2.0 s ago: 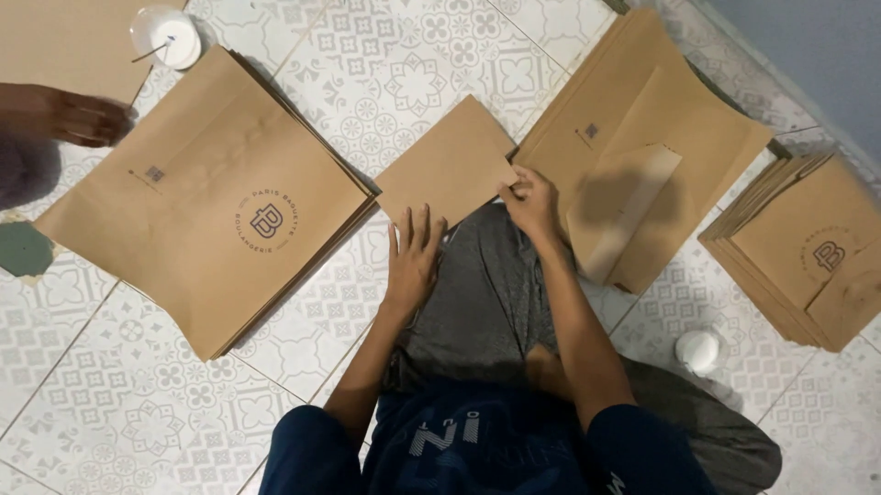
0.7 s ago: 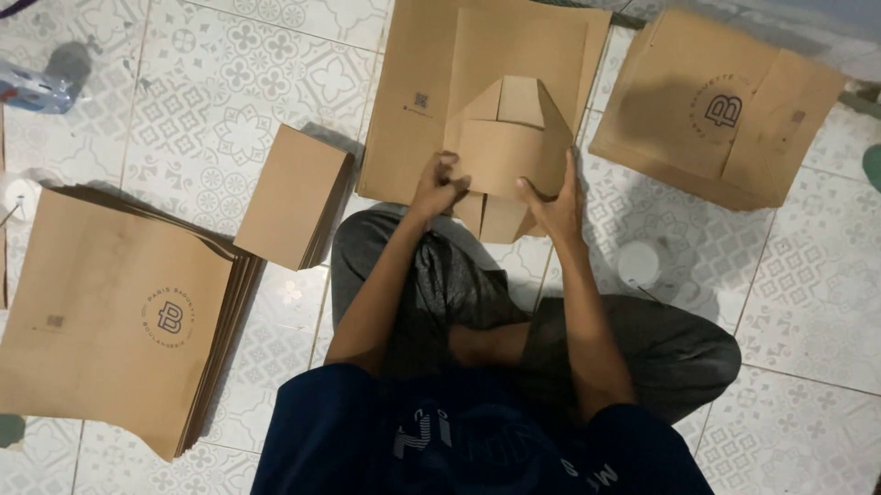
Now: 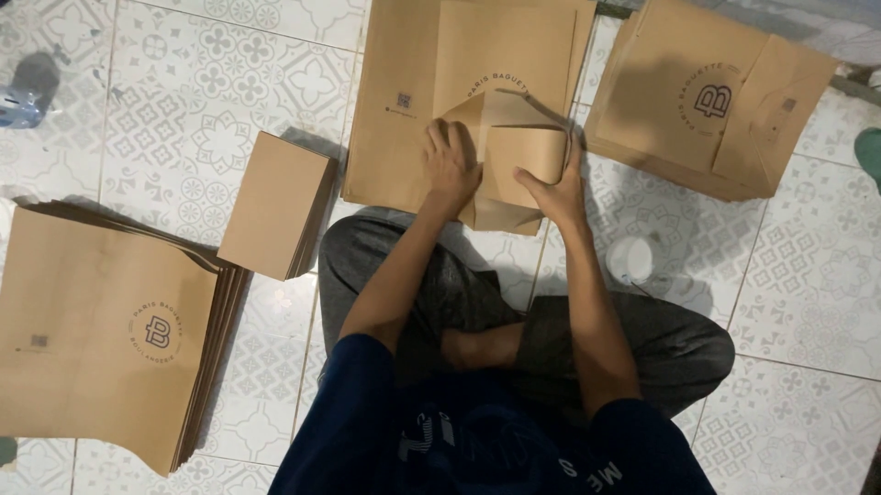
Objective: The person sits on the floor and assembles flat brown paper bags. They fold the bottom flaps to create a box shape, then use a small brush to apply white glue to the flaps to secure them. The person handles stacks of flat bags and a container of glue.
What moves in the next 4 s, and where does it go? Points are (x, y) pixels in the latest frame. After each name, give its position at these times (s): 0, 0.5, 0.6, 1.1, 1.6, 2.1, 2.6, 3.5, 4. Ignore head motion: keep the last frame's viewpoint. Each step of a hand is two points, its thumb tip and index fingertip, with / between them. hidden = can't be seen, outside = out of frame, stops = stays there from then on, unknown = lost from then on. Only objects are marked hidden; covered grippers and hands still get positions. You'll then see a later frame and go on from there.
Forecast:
brown cardboard base insert: (523, 162) (524, 162) (522, 162) (490, 171) (488, 178) (491, 174) stops
brown paper bag with folded bottom: (502, 117) (507, 117) (507, 114) (486, 131) (484, 133) (481, 128) (482, 129) stops
left hand: (482, 165)/(453, 125) (471, 154)/(464, 128) (463, 149)/(459, 134) (456, 172)/(440, 156) (482, 209)/(463, 156) (481, 216)/(479, 144) (471, 208)/(468, 144) (486, 216)/(488, 154) (493, 213)/(485, 166)
right hand: (514, 168)/(576, 131) (518, 164)/(582, 132) (515, 166)/(582, 128) (480, 175)/(518, 140) (480, 216)/(492, 153) (498, 217)/(479, 143) (503, 218)/(479, 145) (510, 215)/(489, 143) (492, 188)/(500, 130)

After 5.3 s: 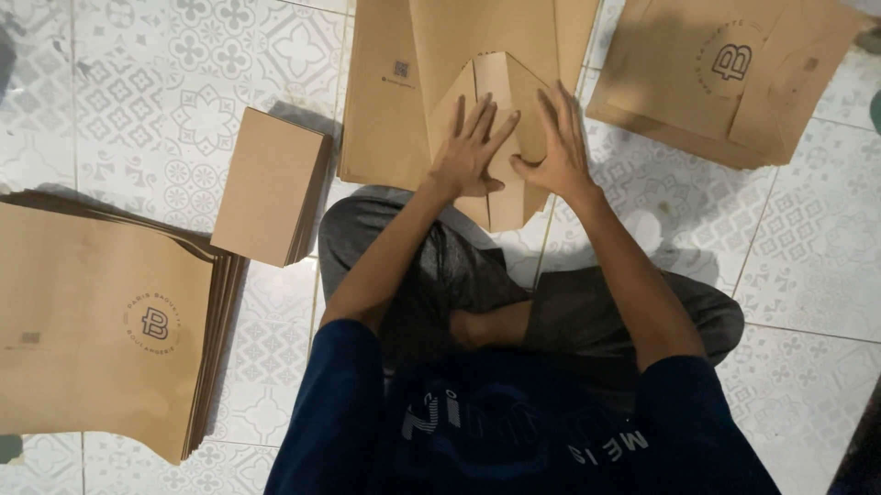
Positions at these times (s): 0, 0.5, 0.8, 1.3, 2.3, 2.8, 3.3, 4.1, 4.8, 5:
small glue brush: (650, 262) (650, 262) (650, 262) (650, 262) (650, 262) hidden hidden (679, 254) (684, 241) (684, 239)
left hand: (505, 189)/(519, 116) (504, 184)/(530, 103) (501, 185)/(528, 108) (508, 192)/(511, 112) (506, 181)/(510, 142) (478, 193)/(471, 147) (590, 267)/(593, 227) (633, 265)/(633, 194) (636, 262)/(643, 206) (633, 262)/(638, 205)
right hand: (511, 154)/(536, 91) (522, 155)/(555, 90) (520, 156)/(555, 92) (521, 151)/(526, 120) (515, 152)/(521, 121) (548, 195)/(565, 164) (630, 229)/(656, 211) (658, 243)/(660, 237) (668, 224)/(666, 229) (670, 227)/(669, 223)

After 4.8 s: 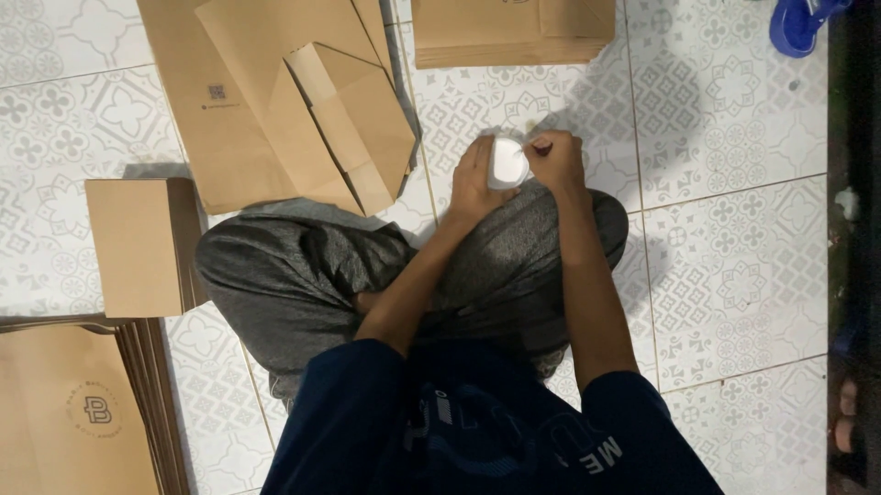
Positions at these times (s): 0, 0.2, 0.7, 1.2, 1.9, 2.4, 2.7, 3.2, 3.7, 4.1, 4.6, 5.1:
brown paper bag with folded bottom: (311, 96) (311, 96) (311, 96) (311, 86) (327, 81) (324, 85) (322, 84) (327, 87) (324, 85) (322, 85) (326, 90) (314, 90)
small glue brush: (526, 150) (526, 148) (525, 147) (510, 133) (321, 101) (260, 130) (270, 135) (276, 146) (264, 135) (264, 126) (285, 110) (530, 79)
left hand: (518, 189)/(495, 133) (518, 190)/(494, 134) (515, 192)/(493, 136) (402, 163)/(388, 143) (303, 148)/(267, 121) (279, 148)/(277, 148) (276, 150)/(277, 151) (283, 153)/(284, 156) (281, 153)/(280, 155) (283, 154)/(283, 155) (288, 140)/(284, 140) (364, 153)/(338, 124)
right hand: (530, 142)/(530, 146) (534, 143)/(530, 139) (529, 141)/(524, 135) (529, 123)/(529, 116) (350, 86)/(354, 81) (293, 136)/(289, 130) (302, 144)/(300, 137) (305, 156)/(304, 149) (302, 148)/(299, 143) (297, 130)/(294, 128) (308, 103)/(306, 88) (551, 75)/(569, 53)

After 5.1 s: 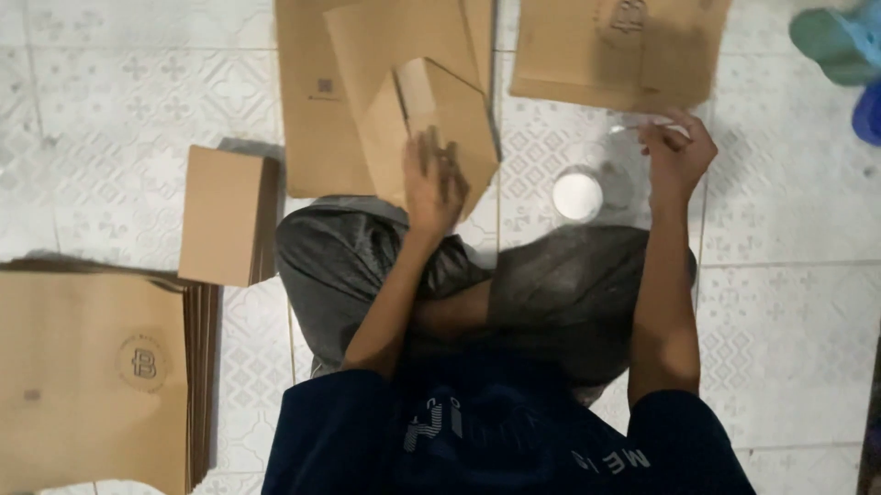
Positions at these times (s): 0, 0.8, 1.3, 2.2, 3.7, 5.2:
small glue brush: (630, 128) (594, 191) (597, 188) (600, 162) (465, 131) (453, 126)
left hand: (453, 170)/(439, 139) (575, 231)/(579, 168) (581, 229)/(569, 170) (474, 173)/(444, 161) (516, 200)/(496, 153) (444, 176)/(423, 155)
right hand: (644, 126)/(665, 109) (595, 188)/(592, 178) (602, 179)/(605, 172) (610, 160)/(635, 139) (461, 138)/(462, 136) (464, 118)/(470, 107)

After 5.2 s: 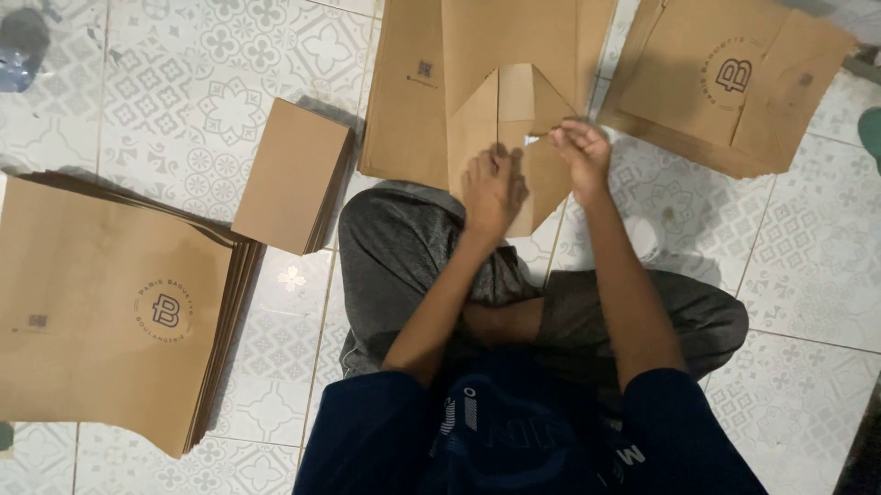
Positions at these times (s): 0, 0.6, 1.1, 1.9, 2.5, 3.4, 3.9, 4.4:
small glue brush: (541, 136) (522, 157) (522, 132) (527, 151) (518, 169) (623, 193) (649, 237) (649, 236)
left hand: (523, 183)/(509, 158) (505, 185)/(483, 138) (501, 186)/(479, 141) (506, 185)/(478, 141) (506, 189)/(480, 142) (512, 183)/(500, 141) (617, 269)/(624, 239) (624, 267)/(629, 233)
right hand: (557, 131)/(563, 121) (528, 142)/(532, 136) (530, 128)/(534, 120) (535, 144)/(531, 136) (523, 161)/(522, 154) (637, 192)/(653, 179) (658, 230)/(665, 225) (653, 232)/(656, 224)

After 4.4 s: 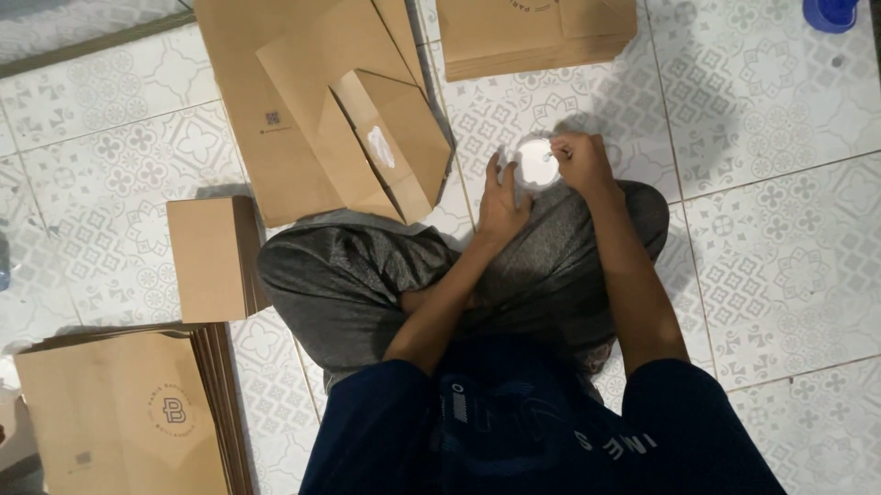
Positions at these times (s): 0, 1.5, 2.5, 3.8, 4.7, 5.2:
small glue brush: (551, 154) (332, 115) (317, 122) (392, 78) (314, 104) (344, 72)
left hand: (529, 194)/(517, 162) (350, 153)/(322, 134) stops
right hand: (552, 148)/(551, 139) (337, 110)/(332, 98) (323, 116)/(317, 106) (396, 70)/(398, 64) (319, 98)/(317, 93) (354, 63)/(352, 57)

